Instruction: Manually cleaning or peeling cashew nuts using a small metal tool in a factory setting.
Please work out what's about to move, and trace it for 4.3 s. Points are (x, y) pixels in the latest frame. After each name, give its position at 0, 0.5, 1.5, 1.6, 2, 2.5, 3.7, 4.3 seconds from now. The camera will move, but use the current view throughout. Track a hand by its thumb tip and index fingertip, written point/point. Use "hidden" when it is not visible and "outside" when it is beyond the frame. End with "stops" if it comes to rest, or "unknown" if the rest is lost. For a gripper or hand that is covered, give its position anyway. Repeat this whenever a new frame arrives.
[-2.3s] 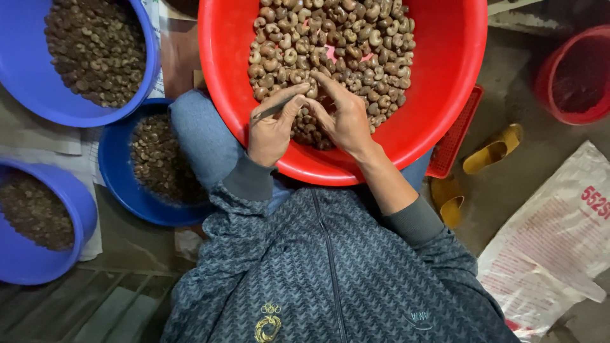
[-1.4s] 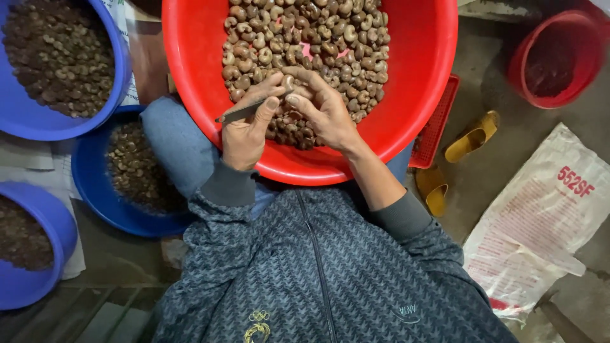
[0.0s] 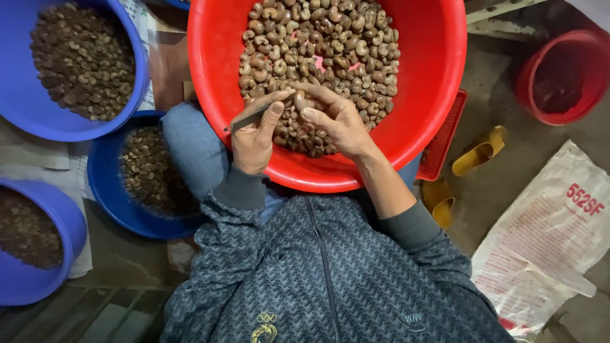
small flat metal knife: (254, 118) (257, 115) (259, 111) (258, 112) (257, 111) (259, 117) (266, 121) (265, 120)
left hand: (281, 105)/(287, 95) (285, 103)/(291, 96) (280, 101)/(288, 92) (279, 101)/(287, 93) (279, 106)/(286, 96) (284, 103)/(294, 93) (294, 109)/(302, 100) (293, 108)/(300, 99)
right hand: (306, 109)/(300, 85) (306, 113)/(301, 88) (454, 84)/(470, 61) (400, 74)/(407, 49) (339, 68)/(344, 60) (305, 103)/(299, 90) (307, 111)/(307, 88) (297, 115)/(306, 92)

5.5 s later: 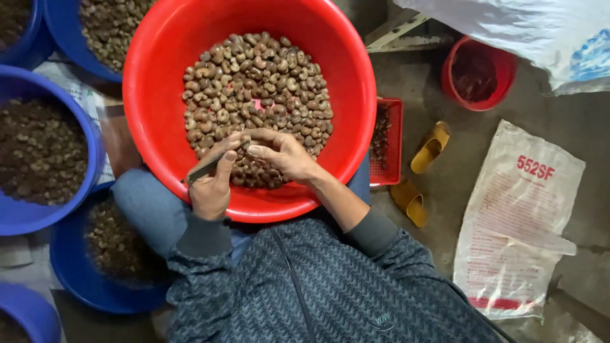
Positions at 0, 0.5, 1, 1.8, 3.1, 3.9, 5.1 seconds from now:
cashew nut: (244, 142) (244, 138) (246, 141) (330, 105) hidden hidden hidden
left hand: (234, 151)/(240, 143) (236, 151)/(242, 144) (237, 151)/(241, 144) (228, 147)/(235, 140) (228, 148)/(234, 138) (221, 148)/(228, 136) (227, 148)/(233, 141)
right hand: (252, 150)/(246, 132) (256, 141)/(244, 129) (257, 144)/(244, 132) (331, 113)/(331, 91) (292, 92)/(293, 76) (251, 140)/(247, 130) (248, 149)/(247, 131)

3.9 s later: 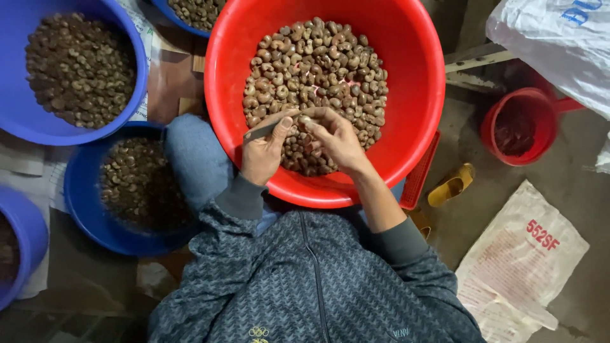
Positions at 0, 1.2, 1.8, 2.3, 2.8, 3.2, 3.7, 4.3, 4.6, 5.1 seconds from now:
left hand: (288, 121)/(296, 112) (296, 123)/(301, 118) stops

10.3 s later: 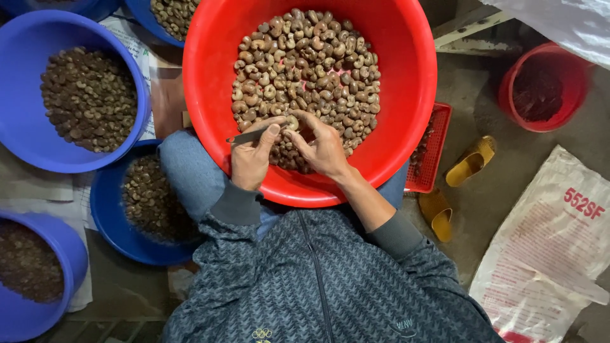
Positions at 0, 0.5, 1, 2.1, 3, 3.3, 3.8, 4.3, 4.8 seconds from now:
right hand: (289, 131)/(294, 111) (290, 132)/(292, 114) (290, 130)/(291, 112) (288, 131)/(288, 110) (297, 129)/(287, 117) (297, 127)/(285, 116) stops

